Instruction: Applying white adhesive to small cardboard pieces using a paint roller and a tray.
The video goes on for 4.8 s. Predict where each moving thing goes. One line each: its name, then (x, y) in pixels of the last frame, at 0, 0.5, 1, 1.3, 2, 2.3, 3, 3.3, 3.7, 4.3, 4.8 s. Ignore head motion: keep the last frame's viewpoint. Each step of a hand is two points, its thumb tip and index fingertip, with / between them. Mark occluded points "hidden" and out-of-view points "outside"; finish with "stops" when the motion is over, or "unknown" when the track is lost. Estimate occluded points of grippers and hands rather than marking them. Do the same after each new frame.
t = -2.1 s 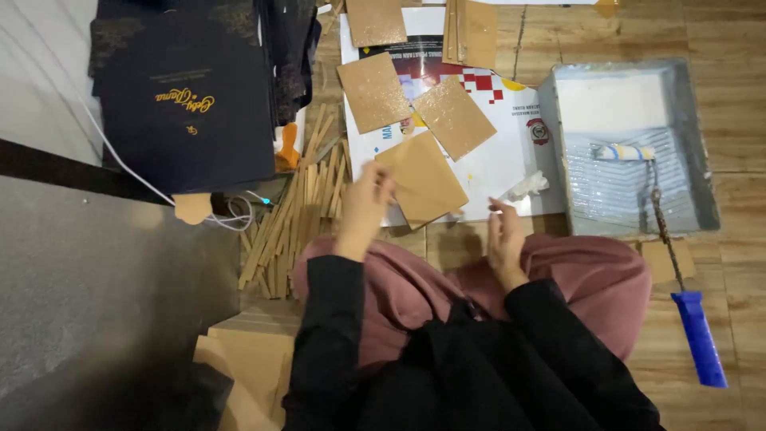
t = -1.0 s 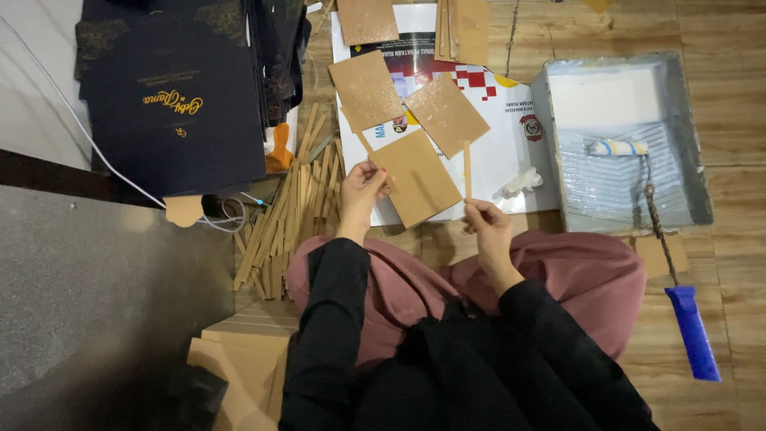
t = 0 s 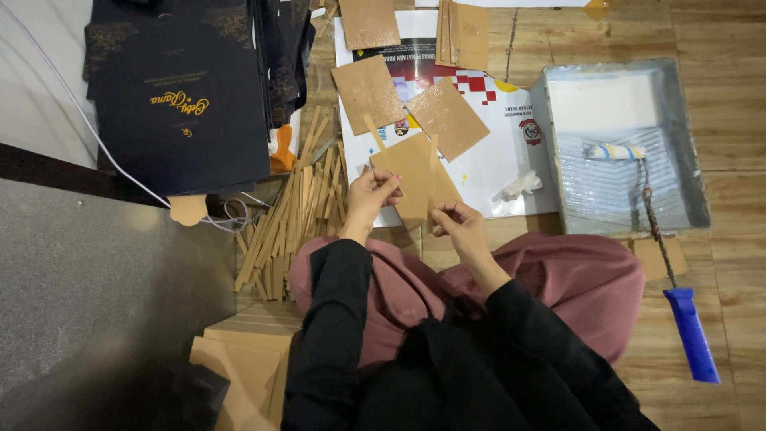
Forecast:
paint roller with blue handle: (657, 237) (657, 237) (657, 237) (657, 237) (657, 237) (657, 237) (687, 238) (692, 223) (524, 234) (470, 212) (510, 268)
thin cardboard strip: (432, 176) (420, 177) (408, 171) (405, 172) (455, 216) (441, 266) stops
thin cardboard strip: (378, 146) (407, 155) (392, 153) (378, 152) hidden hidden hidden hidden hidden hidden hidden
left hand: (396, 177)/(392, 178) (413, 196)/(406, 186) (412, 190)/(402, 190) (404, 181)/(397, 187) (333, 194)/(327, 194) (355, 199)/(327, 178) (376, 207)/(365, 189) (380, 212)/(376, 217) (388, 219)/(381, 225) (387, 224)/(383, 234) (384, 217)/(375, 224)
right hand: (432, 213)/(434, 211) (423, 209)/(425, 207) (417, 208)/(419, 204) (417, 206)/(419, 201) (467, 231)/(468, 225) (528, 230)/(533, 208) (693, 277)/(690, 246) (696, 269)/(699, 232) (563, 282)/(540, 242) (501, 248)/(475, 211) (544, 321)/(528, 272)

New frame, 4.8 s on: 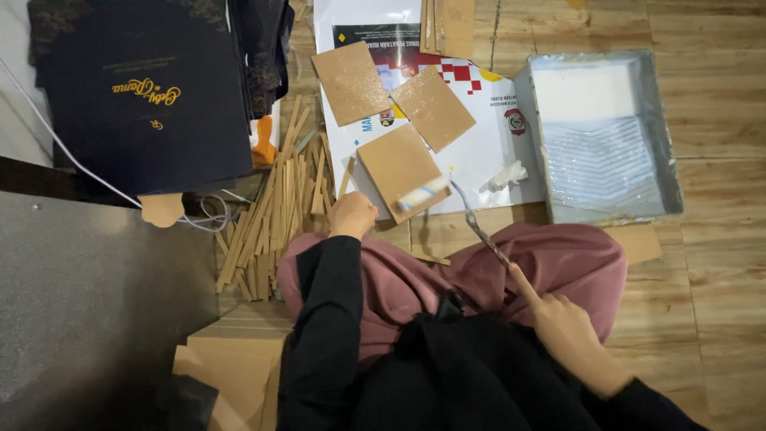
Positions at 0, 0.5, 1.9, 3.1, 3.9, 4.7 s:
paint roller with blue handle: (505, 261) (479, 215) (474, 237) (462, 184) (472, 192) (496, 248)
left hand: (373, 210)/(363, 218) (370, 213)/(370, 224) (341, 195)/(344, 203) (340, 191)/(343, 194) stops
right hand: (536, 312)/(520, 263) (506, 255)/(491, 211) (510, 272)/(480, 238) (485, 218)/(468, 184) (499, 230)/(478, 194) (533, 294)/(509, 248)

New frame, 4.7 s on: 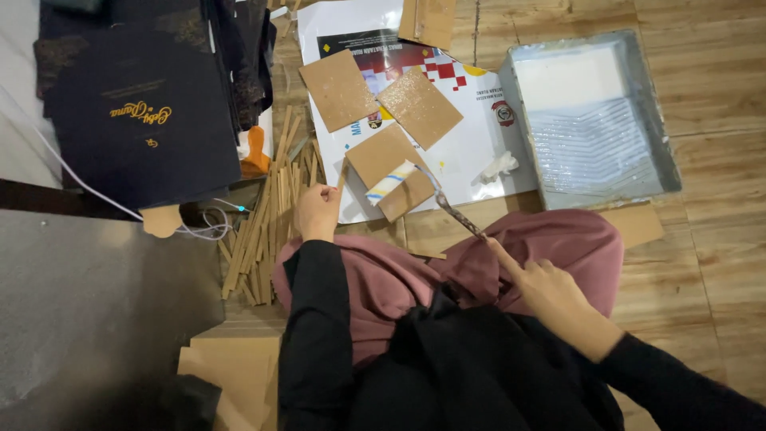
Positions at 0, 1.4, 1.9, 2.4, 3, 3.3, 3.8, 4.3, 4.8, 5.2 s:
paint roller with blue handle: (485, 237) (622, 209) stops
glued cardboard rectangle: (420, 108) (420, 108) (420, 108) (415, 107) (433, 108) (452, 105) (449, 115) (448, 116) (448, 116) (462, 119)
left hand: (332, 194)/(334, 196) (315, 143)/(308, 133) (324, 134)/(315, 122) (326, 133)/(316, 120) stops
right hand: (525, 281)/(497, 237) (487, 174)/(521, 128) (420, 150)/(460, 100) (414, 151)/(450, 103) (428, 150)/(469, 107) (452, 134)/(483, 121) (443, 149)/(479, 125) (443, 150)/(479, 125) (445, 147)/(479, 124) (461, 116)/(480, 121)

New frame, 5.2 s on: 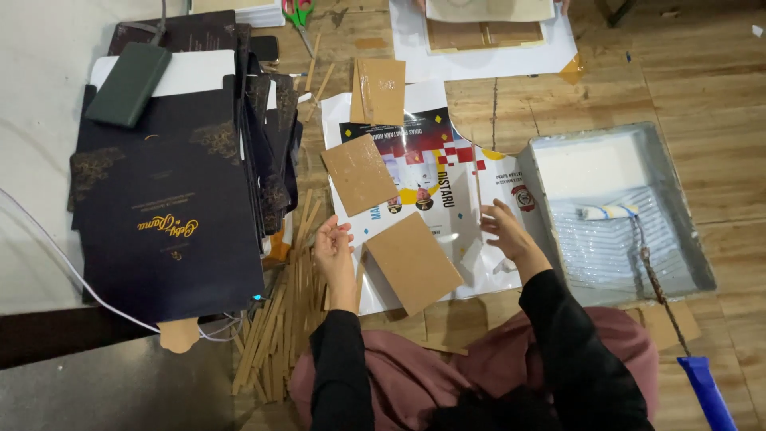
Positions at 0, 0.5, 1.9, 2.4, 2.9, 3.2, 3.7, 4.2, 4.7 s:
glued cardboard rectangle: (479, 201) (484, 50) (445, 93) stops
glued cardboard rectangle: (359, 175) (359, 175) (359, 175) (340, 176) (335, 186) (333, 188) (351, 155) (322, 45) (322, 45)
left hand: (344, 234)/(336, 219) (348, 236)/(339, 220) (345, 231)/(335, 218) (344, 233)/(335, 218) (342, 234)/(334, 218) (340, 233)/(331, 218) (341, 231)/(332, 215) (342, 229)/(332, 212) (342, 242)/(339, 241)
right hand: (479, 205)/(497, 201) (472, 106)/(526, 75) (371, 199)/(381, 170) (359, 189)/(368, 168) (357, 194)/(374, 170) (372, 199)/(381, 184) (395, 173)/(409, 150) (386, 85)/(409, 65) (524, 326)/(519, 309)

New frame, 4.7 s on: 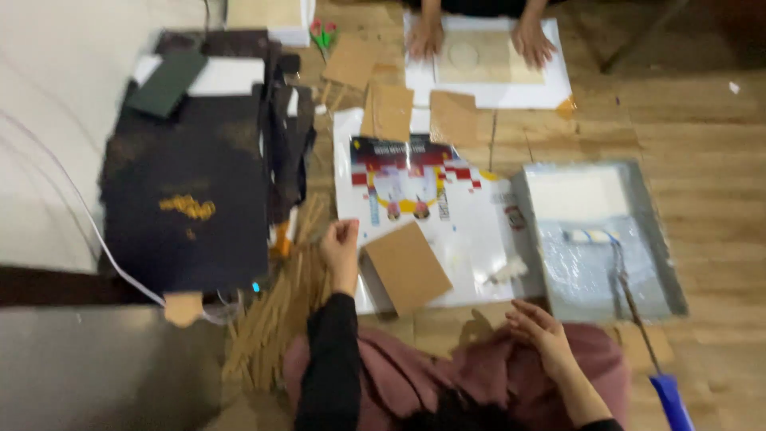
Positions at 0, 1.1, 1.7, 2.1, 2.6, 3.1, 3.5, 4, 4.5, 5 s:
stack of cardboard rectangles: (407, 268) (417, 248) stops
left hand: (358, 224)/(355, 224) (377, 253)/(388, 268) (369, 251)/(376, 256) (380, 252)/(387, 256) (381, 253)/(383, 257) (382, 253)/(375, 256) stops
right hand: (519, 316)/(515, 302) (491, 260)/(467, 257) (475, 260)/(461, 250) (466, 251)/(454, 252) (464, 245)/(453, 248) (505, 271)/(485, 270) (478, 275)/(471, 274) (473, 280)/(469, 277) (469, 283)/(463, 281) (467, 283)/(462, 282)

